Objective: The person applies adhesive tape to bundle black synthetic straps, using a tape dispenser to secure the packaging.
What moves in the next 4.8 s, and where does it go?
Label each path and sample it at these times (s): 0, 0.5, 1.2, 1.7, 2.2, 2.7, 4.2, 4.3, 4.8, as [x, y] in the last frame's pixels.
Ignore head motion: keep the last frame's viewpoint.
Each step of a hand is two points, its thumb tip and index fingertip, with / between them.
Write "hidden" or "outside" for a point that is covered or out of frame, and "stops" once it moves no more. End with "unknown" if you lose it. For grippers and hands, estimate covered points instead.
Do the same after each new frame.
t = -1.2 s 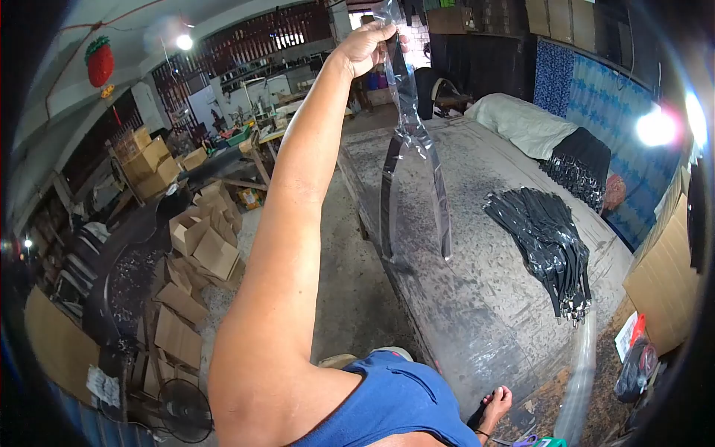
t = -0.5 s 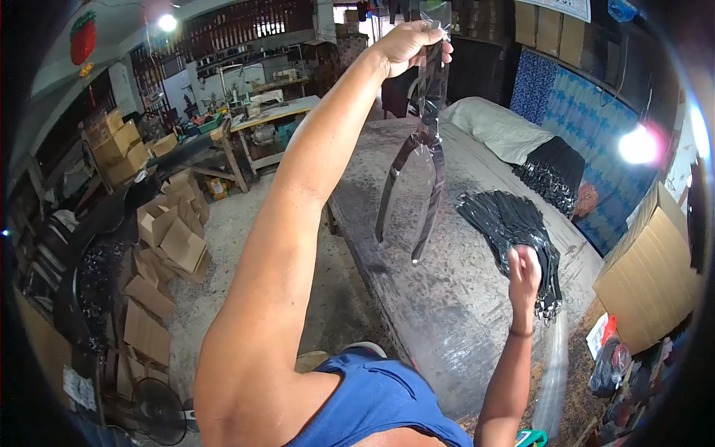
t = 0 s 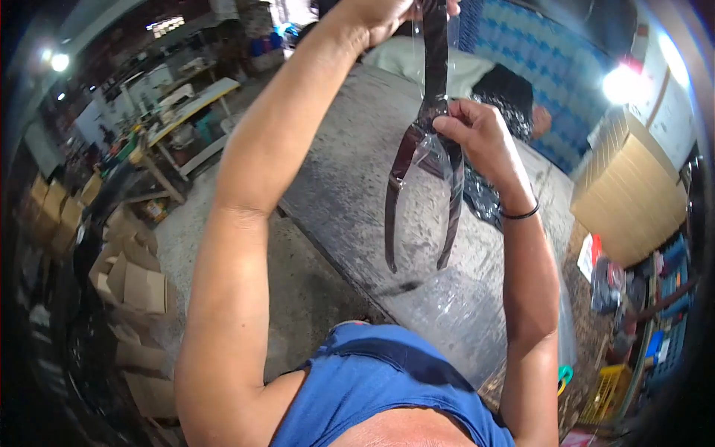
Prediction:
black Y-shaped strap in clear plastic: [430, 123] [436, 117] [574, 224] [519, 268] [449, 230] [431, 228] [431, 220] [431, 216] [447, 219]
left hand: outside outside/[464, 12] [434, 211]/[429, 272] [394, 245]/[404, 258] [375, 179]/[377, 183] [396, 179]/[402, 167] [399, 176]/[402, 163] [398, 173]/[400, 157] [391, 175]/[395, 161]
right hand: [439, 120]/[450, 121] outside/[445, 8] [630, 104]/[626, 88] [585, 231]/[582, 234] [496, 255]/[492, 259] [469, 262]/[480, 265] [424, 222]/[440, 212] [423, 218]/[439, 208] [428, 233]/[446, 222]

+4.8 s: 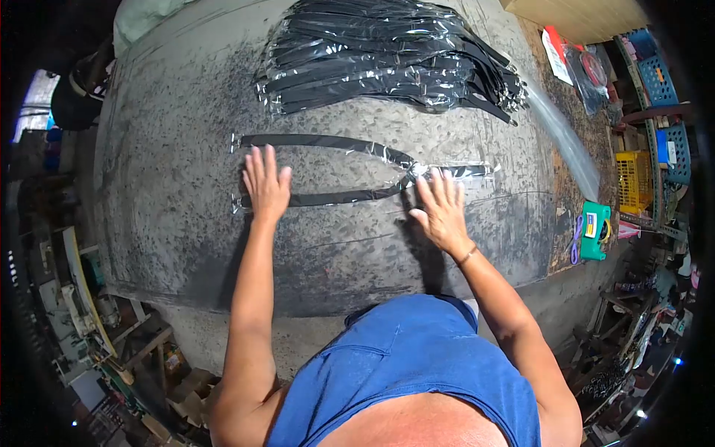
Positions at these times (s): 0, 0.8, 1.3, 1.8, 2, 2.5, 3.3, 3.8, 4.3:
left hand: [286, 171]/[269, 148] [444, 201]/[438, 166] [326, 206]/[300, 183] [326, 184]/[303, 158] [335, 232]/[322, 205] [294, 261]/[272, 248] [238, 290]/[219, 292] [326, 251]/[309, 233] [360, 247]/[352, 233]

